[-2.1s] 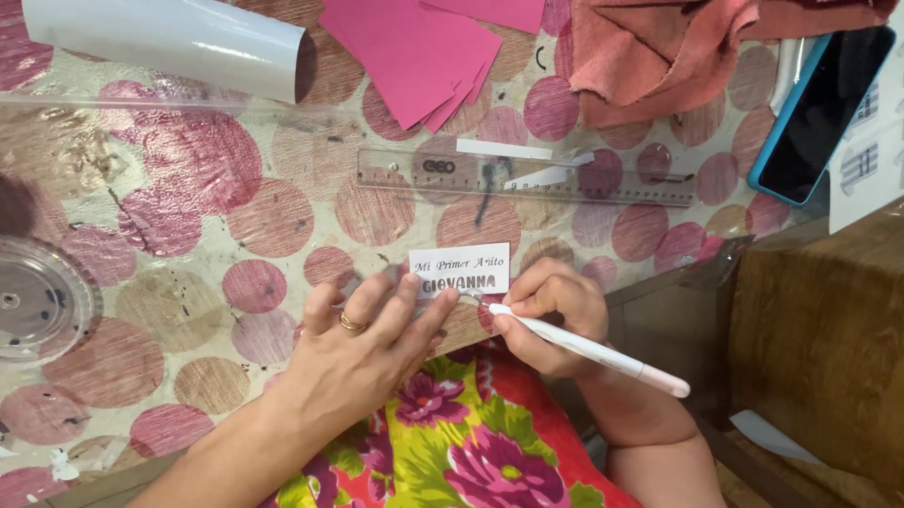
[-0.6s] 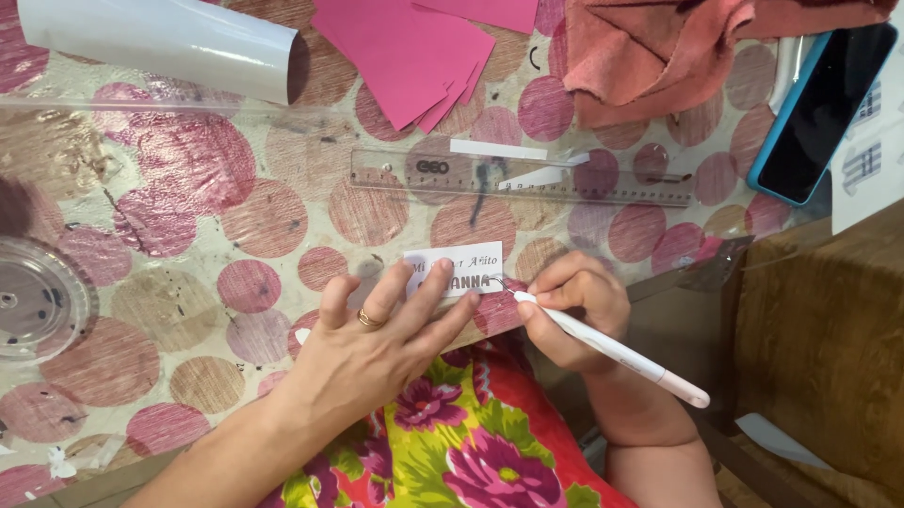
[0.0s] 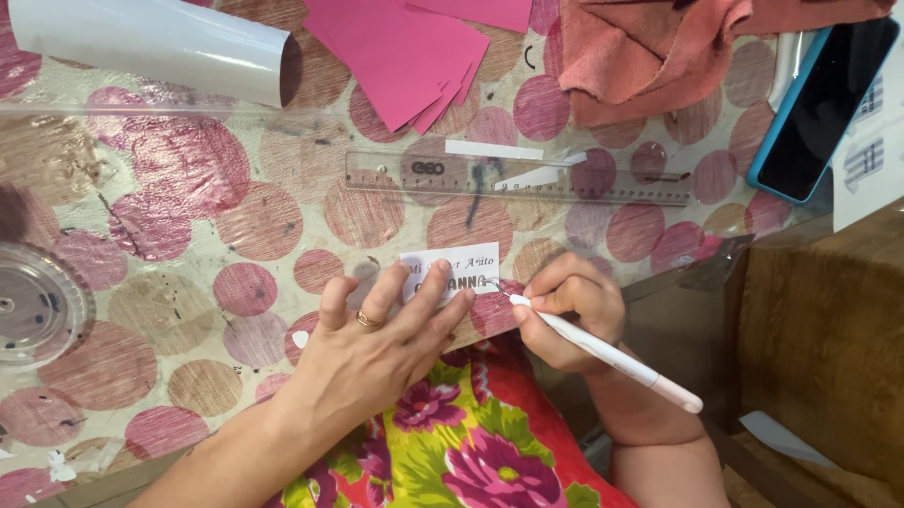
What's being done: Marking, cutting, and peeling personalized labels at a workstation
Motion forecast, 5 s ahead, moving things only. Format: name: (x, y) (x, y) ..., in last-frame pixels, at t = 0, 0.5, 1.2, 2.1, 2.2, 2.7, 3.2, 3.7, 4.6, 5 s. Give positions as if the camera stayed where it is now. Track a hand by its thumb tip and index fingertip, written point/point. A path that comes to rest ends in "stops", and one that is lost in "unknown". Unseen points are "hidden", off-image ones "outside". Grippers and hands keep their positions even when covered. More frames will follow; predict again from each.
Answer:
white "Mi Primer Añito Giovanna" label: (449, 271) (450, 272) (455, 273) (525, 257) (524, 256) (524, 257) (524, 257) (488, 269) (281, 311) (281, 308)
white and pink weeding pen: (605, 351) (608, 347) (650, 332) (648, 303) (649, 303) (701, 305) (712, 301) (680, 281) (518, 224) (523, 232)
left hand: (442, 339)/(466, 293) (443, 340)/(465, 294) (437, 339)/(473, 306) (471, 286)/(455, 278) (488, 266)/(466, 265) (479, 255)/(469, 232) (473, 257)/(465, 235) (433, 287)/(422, 271) (229, 353)/(177, 350) (220, 363)/(152, 351)
right hand: (516, 305)/(545, 313) (519, 302)/(546, 309) (570, 319)/(587, 318) (570, 283)/(577, 281) (570, 283)/(578, 281) (646, 277)/(645, 274) (617, 286)/(636, 281) (647, 288)/(651, 261) (466, 277)/(451, 233) (360, 309)/(349, 267)

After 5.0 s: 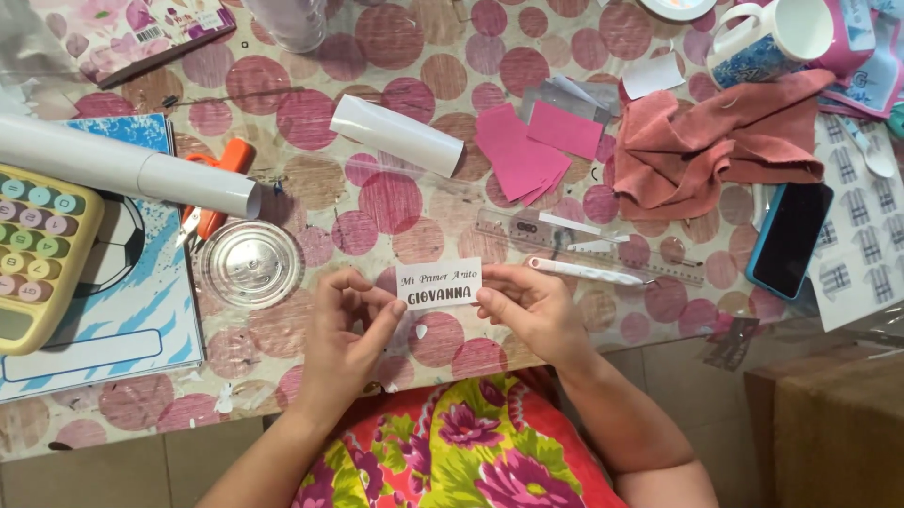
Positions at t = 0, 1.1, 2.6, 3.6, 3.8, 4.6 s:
white "Mi Primer Añito Giovanna" label: (439, 284) (444, 318) (373, 339) (65, 467) outside outside
left hand: (400, 308)/(367, 289) (445, 342)/(434, 333) (379, 361)/(361, 331) (99, 487)/(44, 477) outside outside
right hand: (483, 298)/(478, 271) (521, 355)/(530, 314) (539, 290)/(539, 282) (267, 416)/(232, 402) (75, 434)/(25, 442) outside

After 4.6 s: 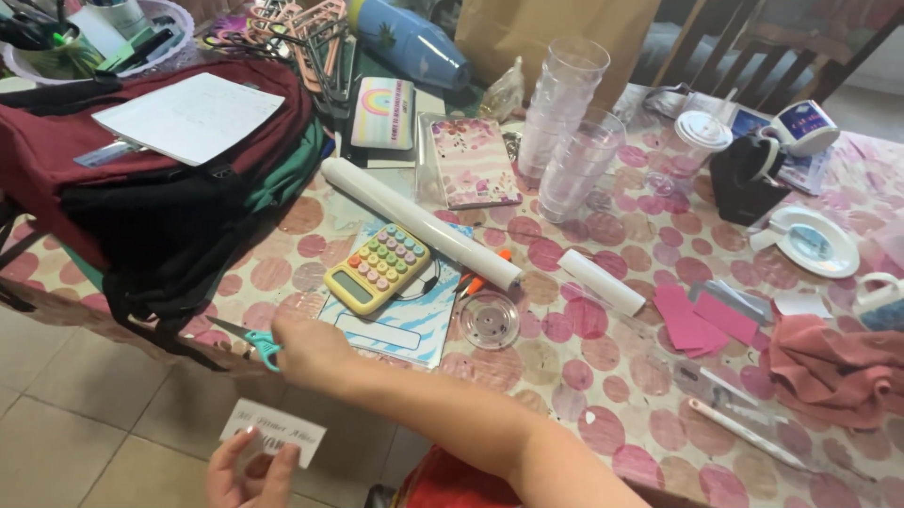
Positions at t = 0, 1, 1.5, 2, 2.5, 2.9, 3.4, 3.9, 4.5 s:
white "Mi Primer Añito Giovanna" label: (273, 433) (574, 417) (588, 424) (602, 434) (609, 450) (601, 435) (603, 450) (608, 434) (606, 428)
teal-handled scissors: (254, 340) (601, 477) (615, 480) (620, 475) (627, 465) (685, 446) (687, 448) (719, 409) (711, 401)
left hand: (290, 445)/(251, 435) (567, 435)/(558, 398) (581, 439)/(574, 402) (600, 457)/(600, 419) (610, 472)/(611, 436) (604, 467)/(578, 410) (575, 428)/(547, 365) (563, 446)/(546, 385) (572, 443)/(554, 384)
right hand: (288, 355)/(283, 344) outside outside outside (608, 499)/outside (612, 475)/(629, 437) (617, 476)/(631, 437) (643, 436)/(665, 402) (642, 435)/(658, 402)

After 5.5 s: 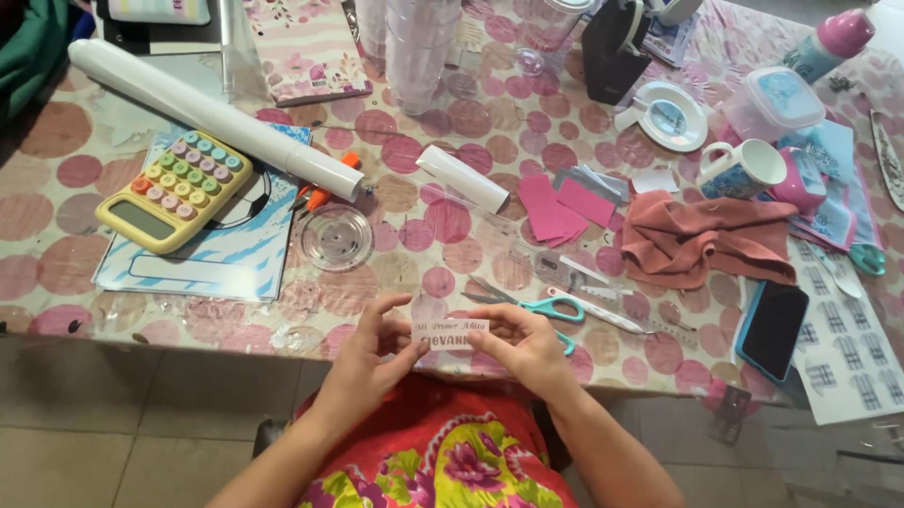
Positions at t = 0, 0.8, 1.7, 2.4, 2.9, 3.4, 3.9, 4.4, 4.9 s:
white "Mi Primer Añito Giovanna" label: (451, 336) (566, 154) (543, 175) (515, 188) (513, 188) (456, 135) (448, 121) (451, 119) (468, 132)
teal-handled scissors: (534, 309) (534, 309) (534, 309) (534, 309) (534, 309) (534, 309) (525, 311) (532, 286) (514, 196)
short curled glossy white sheet: (462, 179) (470, 176) (509, 163) (529, 178) (526, 179) (483, 127) (474, 110) (478, 108) (497, 124)
left hand: (422, 349)/(415, 303) (462, 163)/(433, 129) (490, 177)/(486, 164) (517, 190)/(522, 186) (513, 184)/(517, 190) (455, 130)/(468, 129) (443, 121)/(458, 118) (444, 120)/(458, 116) (465, 127)/(469, 136)
right hand: (469, 338)/(464, 316) (585, 161)/(589, 159) (559, 185)/(566, 176) (532, 194)/(539, 186) (533, 194)/(540, 186) (541, 324)/(551, 292) (552, 342)/(566, 315) (547, 314)/(544, 307) (497, 225)/(495, 232)

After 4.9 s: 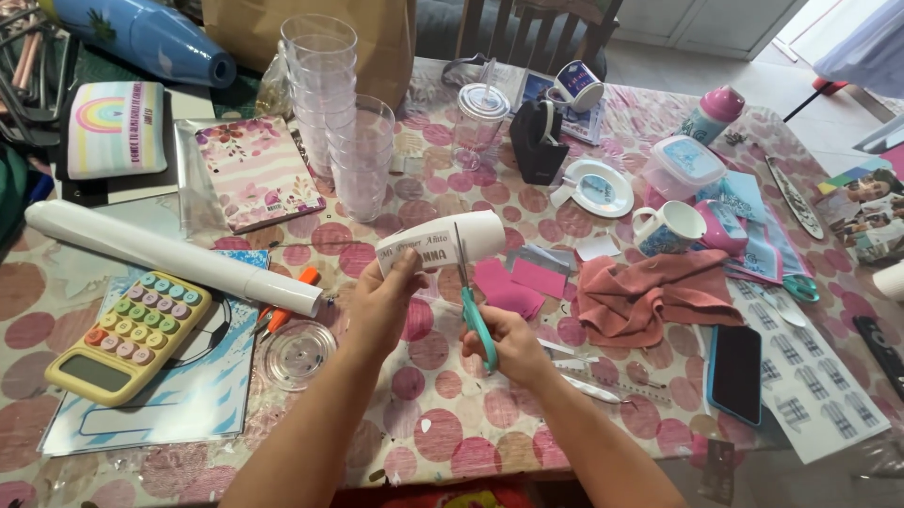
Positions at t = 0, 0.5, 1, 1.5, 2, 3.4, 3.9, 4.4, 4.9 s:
white "Mi Primer Añito Giovanna" label: (417, 254) (423, 257) (431, 264) (430, 264) (432, 264) (424, 258) (435, 355) (495, 351) (495, 351)
teal-handled scissors: (469, 302) (469, 310) (471, 306) (472, 308) (474, 304) (426, 279) (426, 279) (438, 295) (459, 255)
short curled glossy white sheet: (442, 243) (442, 245) (449, 249) (452, 249) (457, 248) (445, 284) stops
small piece of white transfer sheet: hidden hidden hidden hidden hidden (418, 245) (396, 241) (418, 267) (401, 250)
left hand: (413, 251)/(418, 257) (420, 254)/(428, 261) (430, 260)/(436, 278) (429, 262)/(436, 281) (432, 260)/(440, 285) (421, 256)/(425, 270) (401, 245)/(404, 247) (429, 266)/(408, 239) (402, 251)/(367, 226)
right hand: (457, 334)/(458, 338) (454, 346)/(452, 336) (458, 334)/(456, 337) (461, 338)/(454, 339) (460, 335)/(459, 341) (468, 245)/(472, 231) (461, 358)/(456, 327) (436, 292)/(448, 282) (457, 276)/(465, 278)

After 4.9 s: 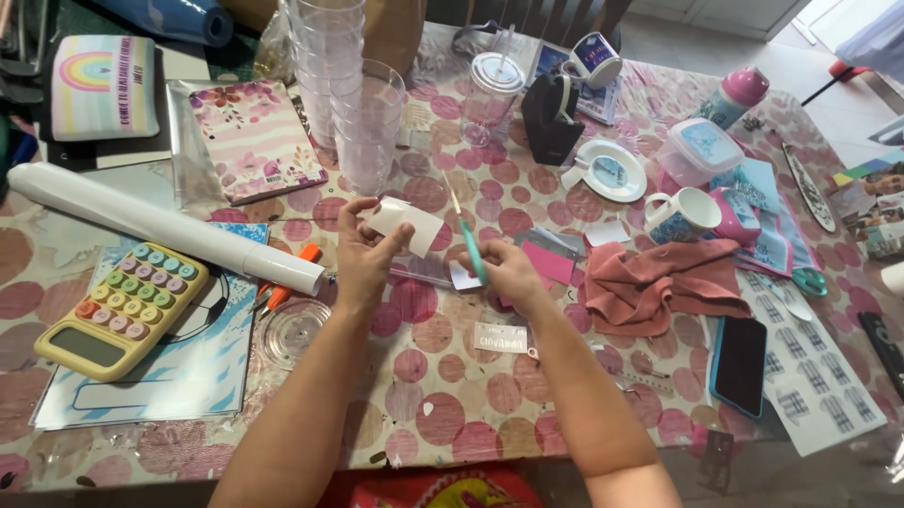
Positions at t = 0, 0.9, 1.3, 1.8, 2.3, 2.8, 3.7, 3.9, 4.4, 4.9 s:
teal-handled scissors: (465, 233) (446, 258) (446, 256) (446, 257) (452, 246) (442, 249) stops
short curled glossy white sheet: (463, 275) (463, 275) (463, 275) (463, 275) hidden hidden (581, 328) (600, 336) stops
small piece of white transfer sheet: (405, 226) (407, 225) (409, 229) (413, 236) (420, 240) (437, 255) (456, 253) stops
left hand: (406, 227)/(370, 199) (401, 224)/(391, 205) (407, 237)/(400, 216) (410, 237)/(404, 216) (429, 248)/(401, 199) (448, 269)/(431, 255) (454, 269)/(471, 244) (455, 273)/(469, 256) (453, 272)/(466, 261) (449, 265)/(461, 254)
right hand: (461, 254)/(469, 257) (451, 290)/(460, 297) (447, 291)/(462, 297) (442, 293)/(457, 300) (463, 271)/(468, 255) (461, 254)/(468, 232) (471, 252)/(494, 262) (470, 257)/(491, 265) (469, 267)/(482, 275) (469, 259)/(489, 266)

